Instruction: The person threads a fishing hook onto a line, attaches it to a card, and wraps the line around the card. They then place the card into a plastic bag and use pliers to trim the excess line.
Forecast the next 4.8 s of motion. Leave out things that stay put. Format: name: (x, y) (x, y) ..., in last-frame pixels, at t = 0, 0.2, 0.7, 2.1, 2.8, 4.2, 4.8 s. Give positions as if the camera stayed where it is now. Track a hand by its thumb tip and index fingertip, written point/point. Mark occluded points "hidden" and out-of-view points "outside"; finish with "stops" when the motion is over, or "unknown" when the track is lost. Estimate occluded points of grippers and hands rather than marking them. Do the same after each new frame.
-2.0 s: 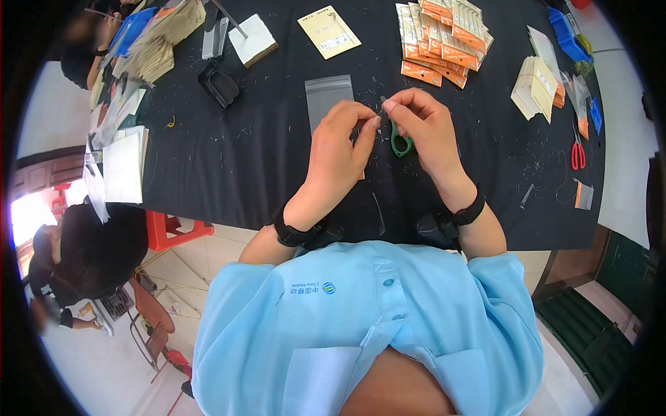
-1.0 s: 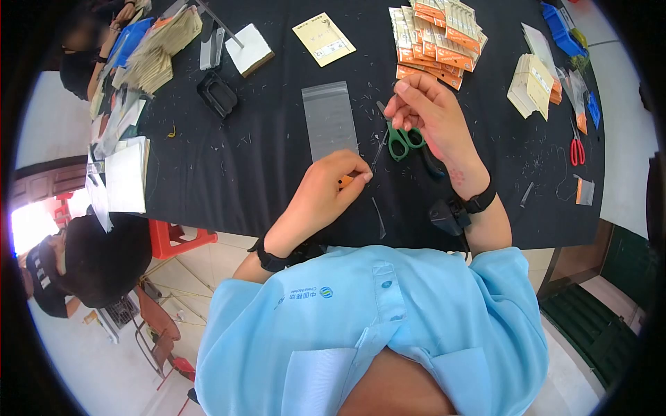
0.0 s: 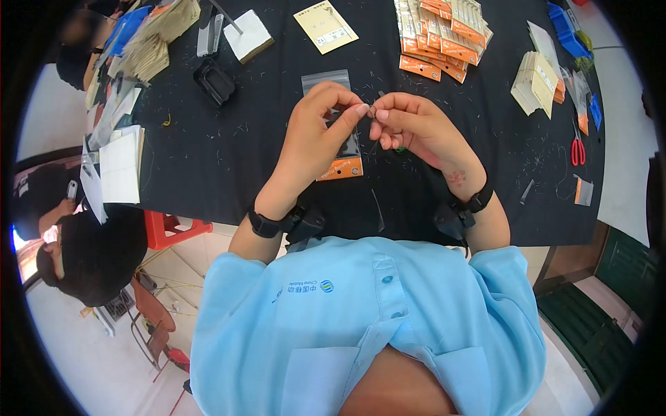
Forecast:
right hand: (384, 108)/(373, 114) (382, 113)/(372, 116) (386, 112)/(379, 107) (380, 116)/(374, 112) (380, 118)/(371, 119) stops

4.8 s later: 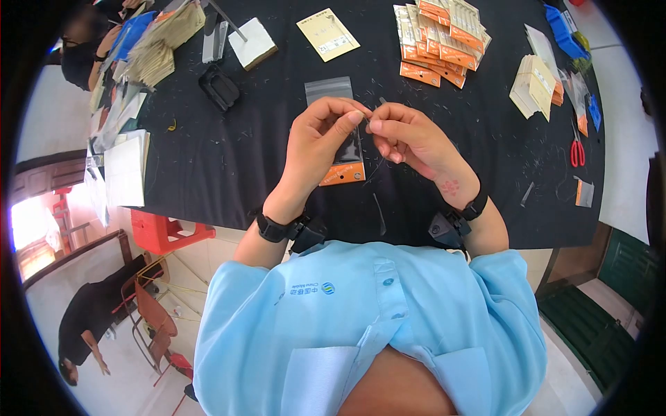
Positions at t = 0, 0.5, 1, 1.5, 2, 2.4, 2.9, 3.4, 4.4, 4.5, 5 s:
fishing hook with thin line: (366, 122) (399, 119) (411, 126) (412, 117) (358, 96) (356, 88) (354, 89) (354, 85) (355, 85) (356, 85) (340, 108)
cream paper hook card: (328, 35) (328, 35) (330, 36) (317, 27) (343, 118) (343, 118) (342, 126) (344, 124) (343, 112) (344, 112) (342, 119)
left hand: (354, 114)/(358, 111) (314, 51)/(307, 38) (317, 23)/(308, 9) (299, 10)/(297, 6) (320, 96)/(320, 84) (322, 101)/(323, 92) (322, 102)/(326, 95) (325, 104)/(323, 96) (327, 107)/(325, 99) (330, 109)/(327, 99) (332, 110)/(329, 97)
right hand: (377, 122)/(372, 128) (407, 117)/(402, 123) (417, 125)/(412, 130) (422, 118)/(414, 123) (363, 105)/(355, 111) (360, 93)/(350, 96) (360, 92)/(350, 95) (361, 89)/(351, 94) (361, 88)/(351, 92) (362, 89)/(352, 92) (345, 111)/(341, 114)

